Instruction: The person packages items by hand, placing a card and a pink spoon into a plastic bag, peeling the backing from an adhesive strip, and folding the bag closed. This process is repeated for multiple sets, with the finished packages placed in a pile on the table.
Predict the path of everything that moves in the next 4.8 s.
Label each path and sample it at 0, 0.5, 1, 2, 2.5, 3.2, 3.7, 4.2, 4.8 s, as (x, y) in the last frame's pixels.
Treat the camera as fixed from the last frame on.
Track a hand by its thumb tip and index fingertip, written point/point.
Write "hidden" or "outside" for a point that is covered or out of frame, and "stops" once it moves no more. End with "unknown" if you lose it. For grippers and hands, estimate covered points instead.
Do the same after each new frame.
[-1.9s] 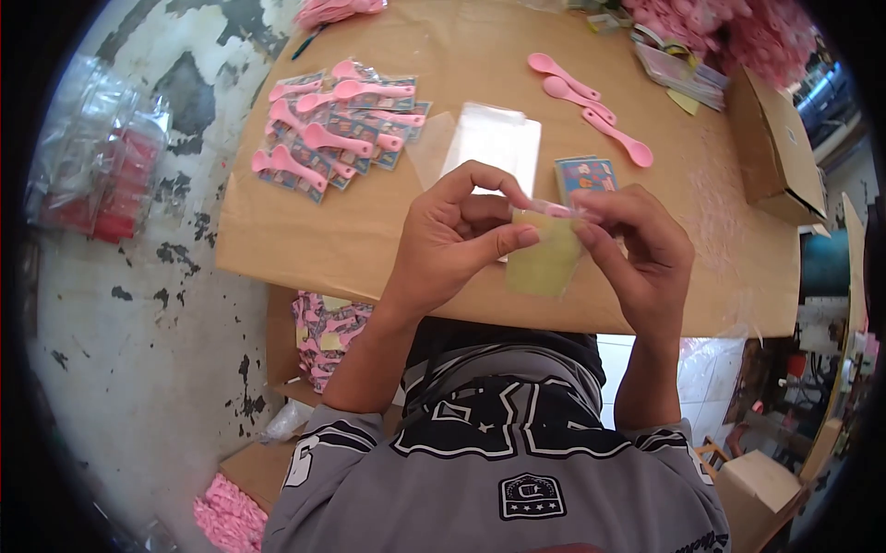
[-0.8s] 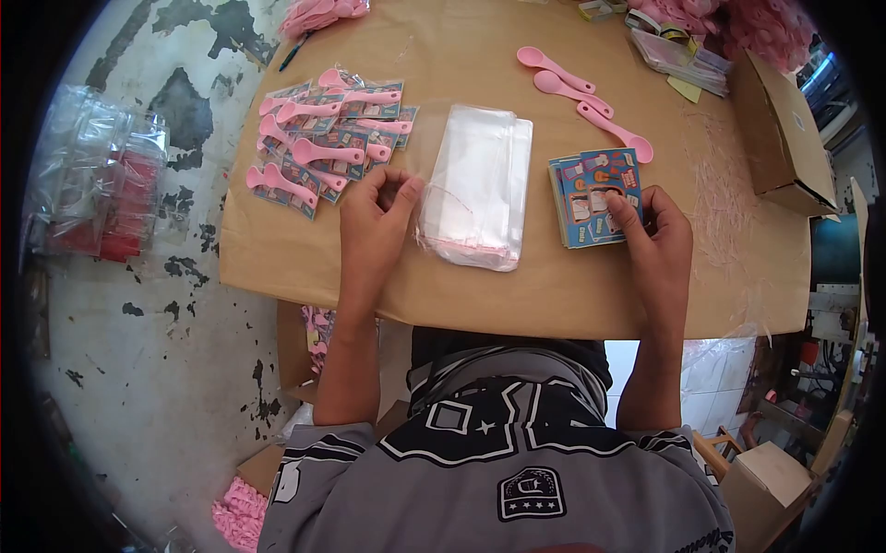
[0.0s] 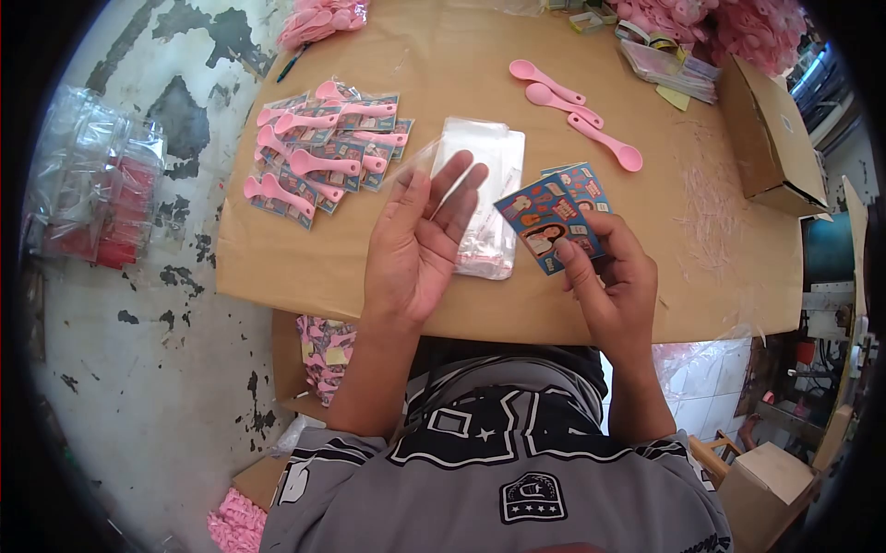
blue picture card with yellow back: (548, 224) (546, 225) (528, 233) (500, 212) (486, 234) (413, 215) (387, 231) (390, 221) (388, 208)
clear plastic bag: (432, 187) (445, 193) (473, 203) (502, 200) (500, 224) (421, 218) (393, 234) (396, 220) (394, 209)
pink plastic spoon: (606, 141) (606, 141) (606, 141) (606, 141) (606, 141) (606, 141) (589, 132) (620, 131) (541, 241)
left hand: (415, 181)/(438, 159) (455, 189)/(444, 163) (476, 197)/(467, 168) (513, 219)/(515, 182) (474, 203)/(444, 126) (380, 173)/(398, 150) (339, 202)/(370, 166) (342, 181)/(366, 163) (330, 174)/(358, 152)
right hand: (566, 245)/(570, 218) (571, 236)/(562, 215) (571, 237)/(562, 221) (544, 241)/(544, 233) (531, 249)/(545, 246) (581, 235)/(586, 222) (575, 120)/(580, 110) (613, 130)/(609, 115) (612, 242)/(604, 228)

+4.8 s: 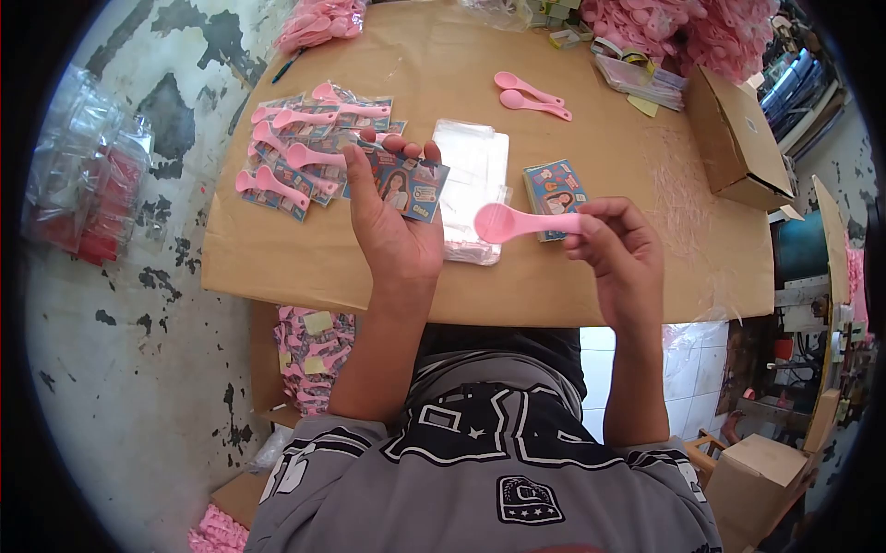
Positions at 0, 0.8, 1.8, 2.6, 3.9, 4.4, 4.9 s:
blue picture card with yellow back: (399, 182) (465, 204) (508, 233) (535, 264) (534, 238) (524, 235) (323, 118)
clear plastic bag: (403, 184) (465, 204) (508, 227) (538, 254) (534, 238) (524, 235) (323, 118)
pink plastic spoon: (529, 223) (447, 191) (504, 236) hidden hidden (523, 227) (320, 114)
left hand: (344, 151)/(370, 135) (420, 163)/(457, 146) (504, 197)/(509, 166) (540, 246)/(535, 181) (499, 212)/(504, 194) (494, 211)/(491, 172) (388, 173)/(376, 161)
right hand: (594, 218)/(585, 208) (493, 243)/(521, 207) (529, 216)/(540, 182) (579, 173)/(586, 161) (569, 203)/(558, 201) (565, 211)/(569, 172) (577, 195)/(599, 188)

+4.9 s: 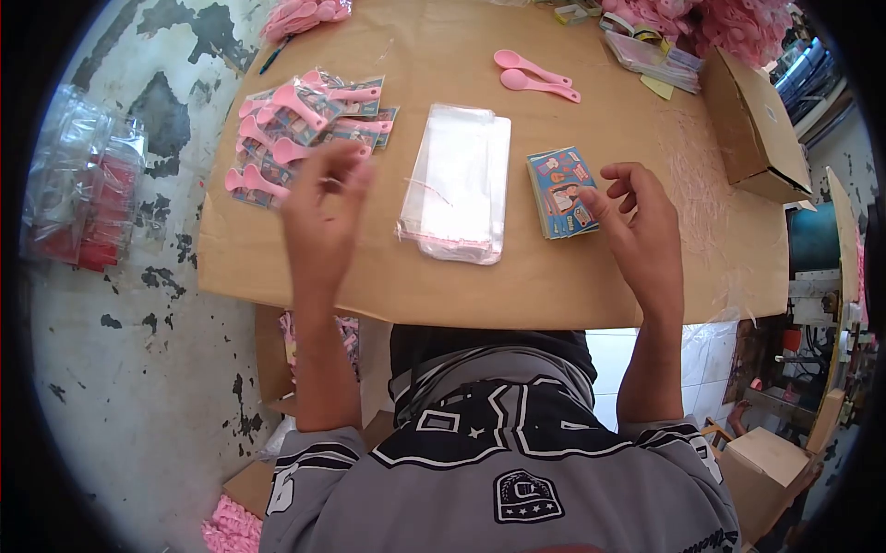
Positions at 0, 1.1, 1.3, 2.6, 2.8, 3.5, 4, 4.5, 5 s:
blue picture card with yellow back: (565, 191) (593, 169) (583, 172) (568, 175) (542, 192) (512, 224) (502, 185) (483, 199) (462, 197)
clear plastic bag: hidden hidden (456, 186) (422, 210) (414, 178) (455, 173) (490, 180) (487, 202) (472, 207)
left hand: (373, 170)/(361, 156) (407, 241)/(409, 253) (416, 181)/(402, 198) (409, 182)/(432, 160) (396, 158)/(413, 130) (463, 167)/(460, 121) (485, 174)/(486, 129) (476, 174)/(458, 104) (452, 160)/(445, 101)
right hand: (587, 190)/(612, 180) (608, 173)/(602, 176) (599, 176)/(593, 179) (576, 193)/(573, 179) (551, 213)/(548, 198) (529, 232)/(520, 219) (543, 213)/(544, 193) (525, 215)/(521, 206) (501, 222)/(525, 211)

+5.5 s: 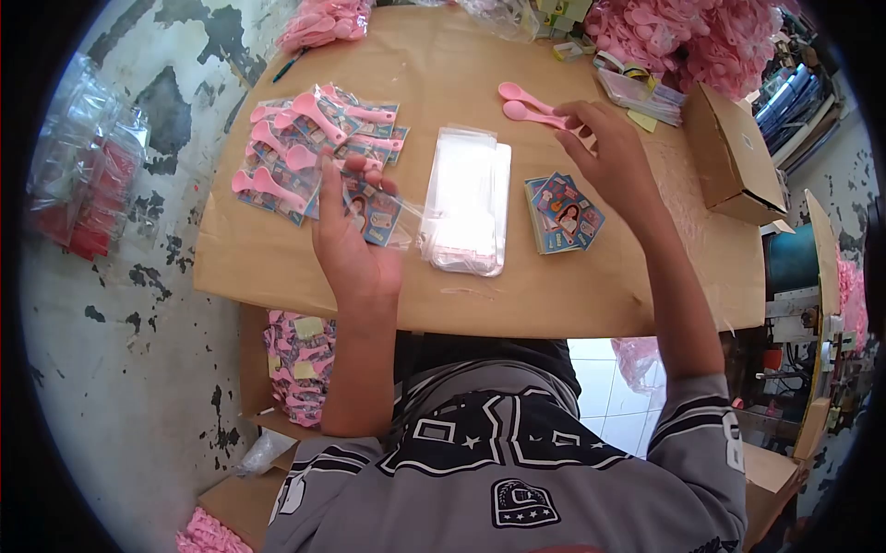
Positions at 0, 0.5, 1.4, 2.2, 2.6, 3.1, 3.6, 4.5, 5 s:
blue picture card with yellow back: (357, 206) (362, 192) (463, 235) (463, 249) (560, 250) (514, 266) (529, 287) (515, 252) (524, 271)
clear plastic bag: (367, 210) (370, 195) (467, 239) (477, 266) (560, 247) (518, 252) (532, 273) (515, 252) (524, 271)
pink plastic spoon: (537, 118) (548, 111) (455, 226) (453, 244) (556, 268) (515, 278) (524, 293) (516, 263) (528, 286)
left hand: (325, 169)/(335, 146) (308, 168)/(326, 140) (431, 196)/(464, 166) (442, 216)/(492, 192) (463, 219)/(485, 179) (532, 240)/(529, 189) (540, 264)/(535, 202) (503, 231)/(509, 206) (492, 237)/(492, 224)
right hand: (566, 135)/(563, 121) (574, 148)/(570, 132) (503, 276)/(523, 243) (539, 283)/(518, 265) (578, 256)/(586, 208) (578, 227)/(605, 183) (564, 213)/(569, 195) (555, 226)/(548, 214) (574, 239)/(564, 240)

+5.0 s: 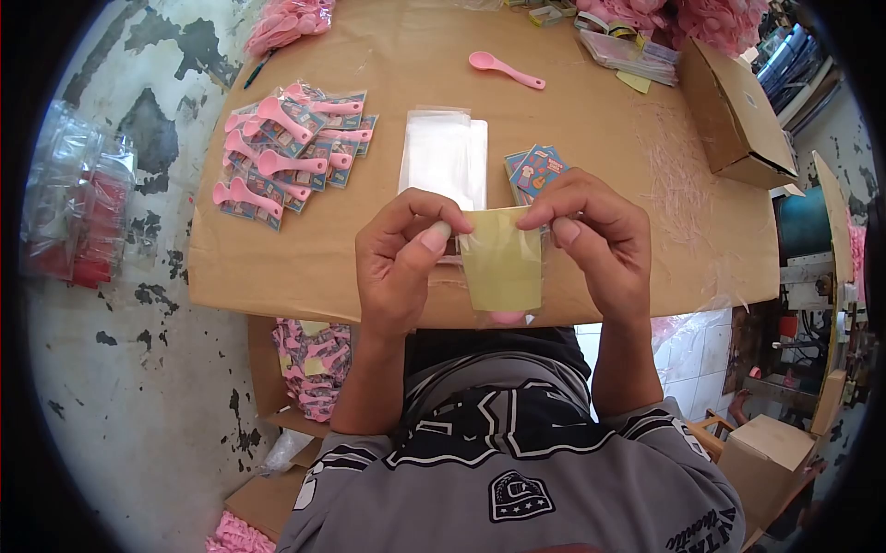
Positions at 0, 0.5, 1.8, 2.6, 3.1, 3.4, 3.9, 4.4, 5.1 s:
blue picture card with yellow back: (503, 259) (272, 162) (258, 166) stops
clear plastic bag: (503, 259) (272, 162) (258, 166) stops
pink plastic spoon: (505, 276) (272, 164) (255, 167) stops
blue picture card with yellow back: (540, 173) (540, 173) (520, 196) (473, 197) (469, 212) (455, 176) (434, 201) (411, 214) (342, 228)
clear plastic bag: hidden (419, 188) (413, 167) (318, 176) (386, 157) (434, 169) (414, 197) (400, 225) (330, 250)
left hand: (453, 228)/(453, 213) (284, 194)/(263, 164) (394, 197)/(399, 199) (362, 183)/(365, 174) (412, 185)/(417, 169) (439, 188)/(442, 161) (412, 187)/(400, 129) (390, 176)/(401, 123) (308, 184)/(328, 163)
right hand: (549, 223)/(536, 225) (585, 193)/(592, 166) (544, 198)/(531, 203) (493, 207)/(492, 196) (491, 221)/(489, 204) (508, 197)/(512, 184) (469, 216)/(462, 208) (458, 234)/(472, 233) (517, 115)/(516, 98)

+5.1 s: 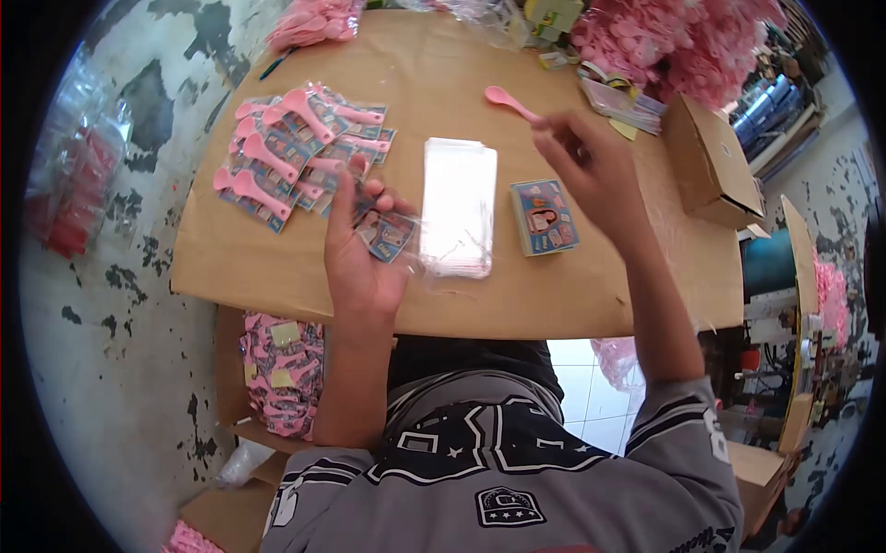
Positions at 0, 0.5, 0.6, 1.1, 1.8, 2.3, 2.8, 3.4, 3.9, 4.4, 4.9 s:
blue picture card with yellow back: (374, 225) (330, 215) (324, 206) (378, 204) (424, 209) (485, 224) (483, 241) (509, 270) (498, 257) (509, 263) (492, 239)
clear plastic bag: (388, 235) (348, 219) (343, 210) (395, 209) (430, 215) (536, 255) (487, 224) (516, 251) (502, 242) (514, 245) (493, 235)
pink plastic spoon: (515, 105) (524, 116) (522, 120) (415, 216) (410, 197) (489, 214) (477, 254) (484, 263) (490, 270) (489, 261) (488, 253)
left hand: (344, 178)/(365, 162) (283, 188)/(306, 165) (274, 186)/(296, 163) (333, 169)/(366, 142) (413, 171)/(441, 146) (425, 178)/(468, 164) (490, 216)/(478, 164) (510, 259)/(504, 181) (504, 236)/(491, 169) (508, 250)/(498, 189) (492, 212)/(492, 187)
right hand: (541, 147)/(540, 133) (539, 124)/(542, 116) (539, 141)/(543, 135) (477, 246)/(471, 228) (482, 255)/(503, 174) (506, 239)/(498, 200) (526, 199)/(557, 141) (573, 159)/(578, 144) (537, 191)/(537, 165) (610, 157)/(620, 143) (534, 218)/(526, 204)

